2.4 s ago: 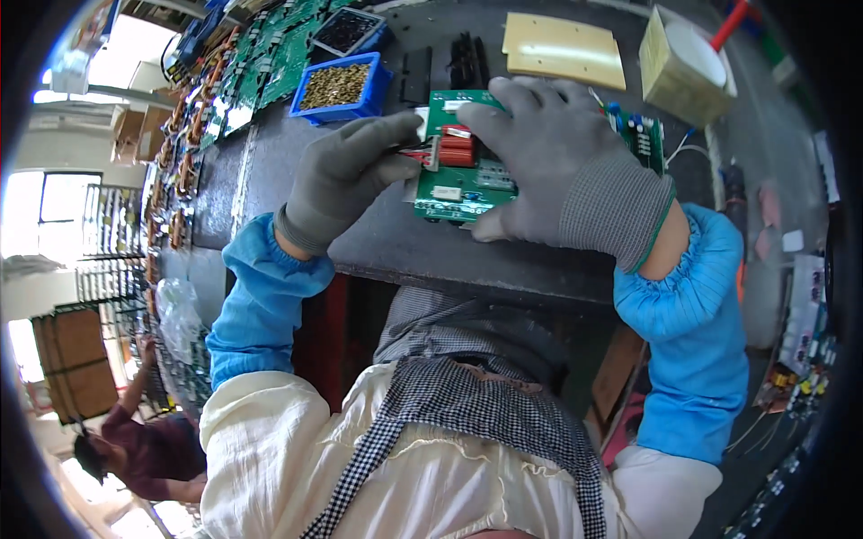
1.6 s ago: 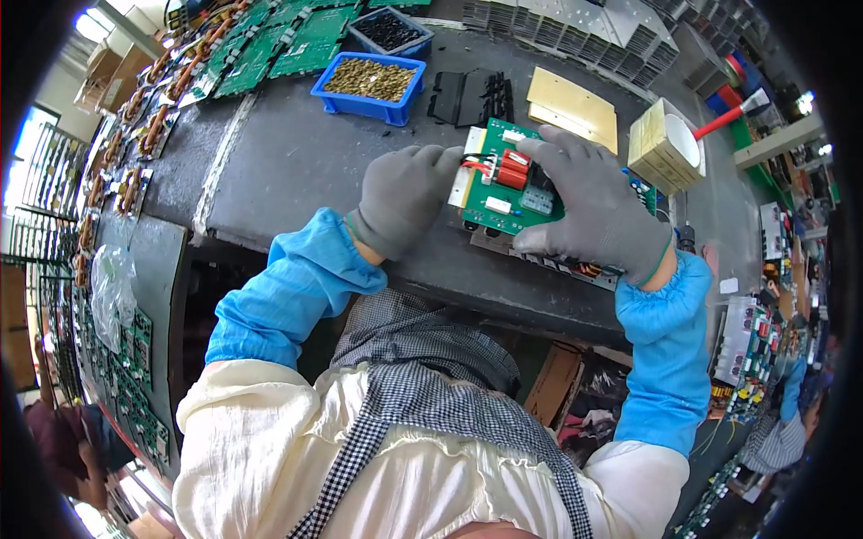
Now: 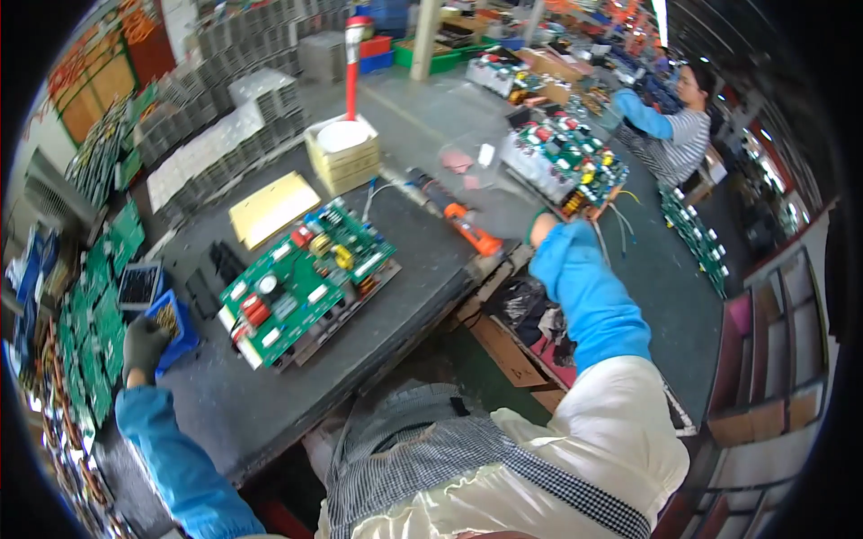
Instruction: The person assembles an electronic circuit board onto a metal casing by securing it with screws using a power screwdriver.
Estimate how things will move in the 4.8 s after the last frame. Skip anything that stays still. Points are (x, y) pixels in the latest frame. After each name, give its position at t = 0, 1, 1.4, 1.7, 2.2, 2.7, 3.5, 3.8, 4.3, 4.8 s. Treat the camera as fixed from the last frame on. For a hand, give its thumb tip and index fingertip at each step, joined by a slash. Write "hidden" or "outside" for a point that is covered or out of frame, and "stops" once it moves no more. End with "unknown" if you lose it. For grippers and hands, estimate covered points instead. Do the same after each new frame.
orange power screwdriver: (456, 216) (466, 204) (477, 153) (506, 148) (436, 133) (336, 223) (366, 220) (357, 215) (322, 242) (368, 212)
left hand: (164, 332)/(155, 331) (121, 340)/(126, 328) (164, 329)/(150, 334) (140, 321)/(142, 322) (148, 358)/(162, 349) (195, 385)/(217, 381) (193, 368)/(216, 335) (197, 375)/(201, 356) (226, 365)/(231, 349) (200, 305)/(179, 297)
right hand: (469, 215)/(457, 196) (456, 190)/(449, 163) (418, 182)/(426, 169) (435, 180)/(456, 139) (330, 182)/(335, 155) (244, 322)/(248, 271) (306, 254)/(290, 223) (296, 261)/(275, 275) (334, 201)/(310, 188) (403, 167)/(371, 153)

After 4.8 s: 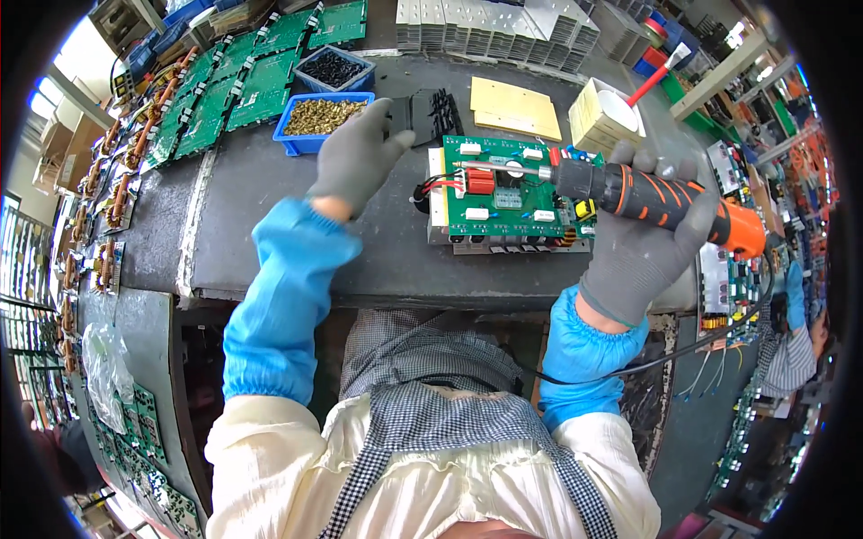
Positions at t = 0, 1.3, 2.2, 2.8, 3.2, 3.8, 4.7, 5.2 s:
orange power screwdriver: (654, 202) (686, 253) (672, 249) (657, 226) (676, 214) (670, 190) (590, 86) (436, 56)
black plastic plate: (402, 116) (406, 80) (351, 218) (336, 178) (375, 177) (414, 182) (416, 189) (418, 191)
left hand: (411, 127)/(386, 104) (395, 100)/(379, 92) (337, 241)/(329, 210) (328, 208)/(313, 186) (382, 157)/(375, 175) (417, 158)/(418, 177) stops
right hand: (713, 206)/(684, 165) (726, 262)/(711, 218) (715, 262)/(696, 206) (706, 238)/(680, 184) (735, 231)/(704, 166) (733, 214)/(703, 133) (553, 75)/(542, 31) (393, 7)/outside

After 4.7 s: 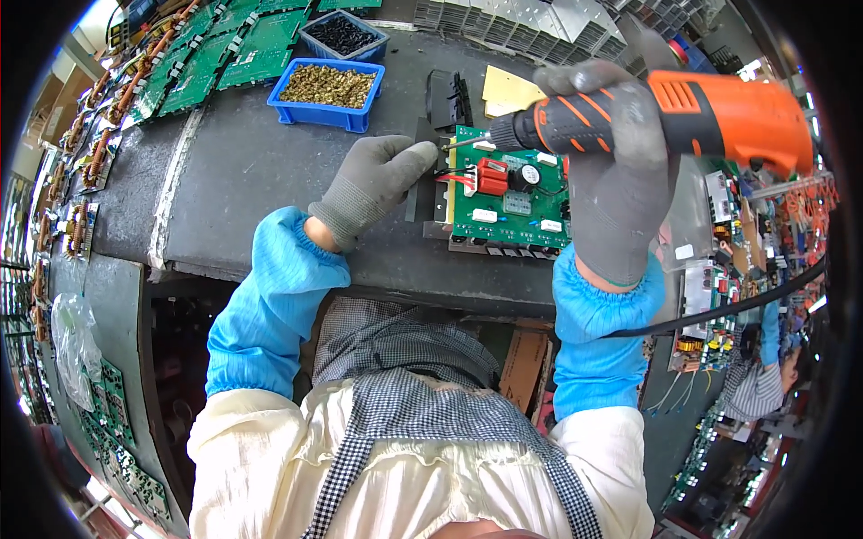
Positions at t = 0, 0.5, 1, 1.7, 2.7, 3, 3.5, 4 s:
orange power screwdriver: (647, 119) (494, 42) outside (637, 143) (700, 206) (671, 191) (610, 122) (485, 99)
left hand: (431, 150)/(426, 163) (428, 152)/(424, 163) (376, 174)/(378, 165) (366, 220)/(345, 165) (422, 243)/(407, 97) (432, 238)/(450, 103) (431, 238)/(453, 115) (434, 234)/(457, 120)
right hand: (618, 98)/(607, 45) outside outside (756, 152)/outside (765, 216)/(721, 107) (720, 201)/(685, 89) (599, 107)/(544, 84) (446, 33)/outside

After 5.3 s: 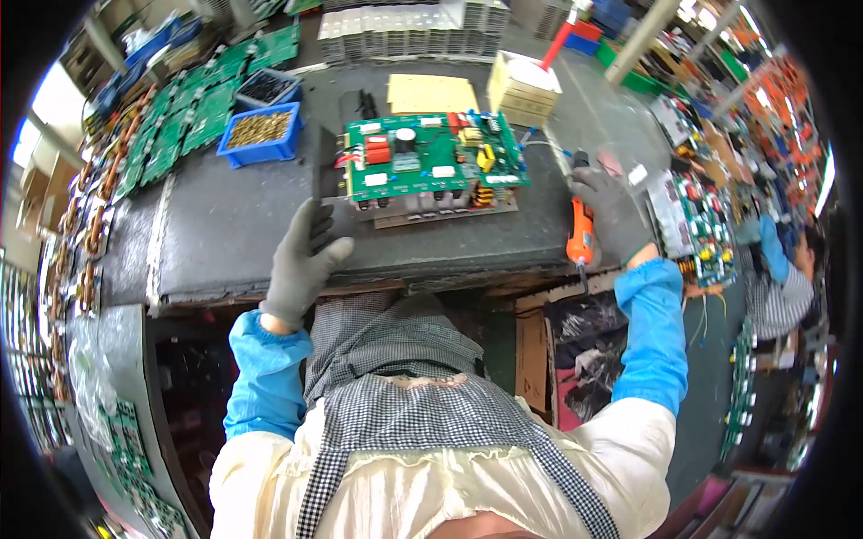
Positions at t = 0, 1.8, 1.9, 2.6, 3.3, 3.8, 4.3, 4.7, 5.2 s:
green circuit board on metal casing: (429, 162) (387, 204) (385, 206) (368, 202) (374, 207) (378, 208) (380, 209) (383, 208) (388, 209)
orange power screwdriver: (581, 216) (594, 238) stops
left hand: (346, 244)/(317, 200) (465, 140)/(467, 95) (466, 141)/(468, 97) (451, 126)/(440, 86) (448, 129)/(435, 87) (454, 131)/(436, 91) (456, 134)/(438, 94) (452, 135)/(440, 91) (462, 139)/(442, 100)
right hand: (590, 201)/(575, 188) (330, 369)/(315, 312) (329, 370)/(312, 314) (383, 358)/(358, 339) (405, 177)/(417, 165) (415, 174)/(411, 165) (410, 179)/(407, 168) (426, 179)/(430, 172) (411, 274)/(419, 244)

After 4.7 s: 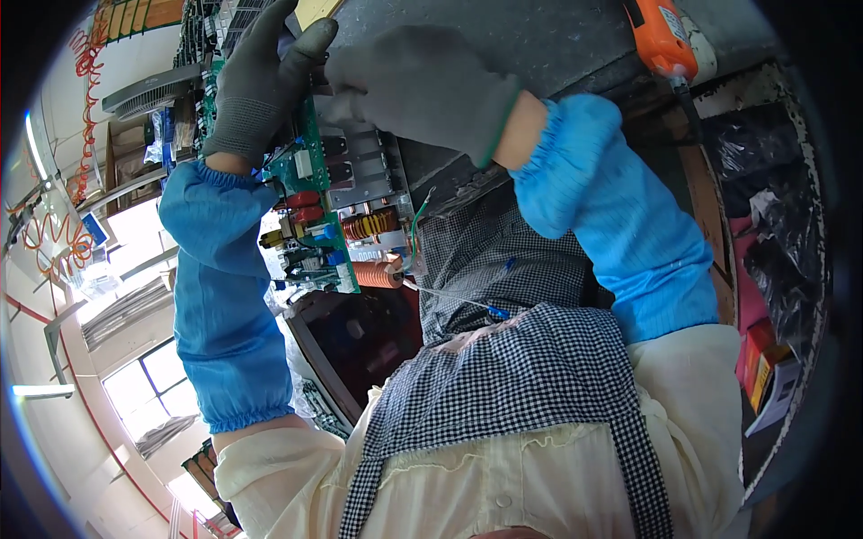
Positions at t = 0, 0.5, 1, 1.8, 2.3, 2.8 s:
black plastic plate: hidden hidden hidden (278, 47) (297, 33) (251, 100)
left hand: (320, 34)/(285, 3) (330, 27)/(297, 4) (326, 30)/(298, 8) (231, 40)/(228, 23) (228, 101)/(297, 72) (225, 143)/(264, 113)
right hand: (337, 106)/(346, 85) (386, 229)/(373, 191) (373, 240)/(363, 190) (416, 292)/(422, 273) (383, 325)/(363, 271) (392, 277)/(385, 261)

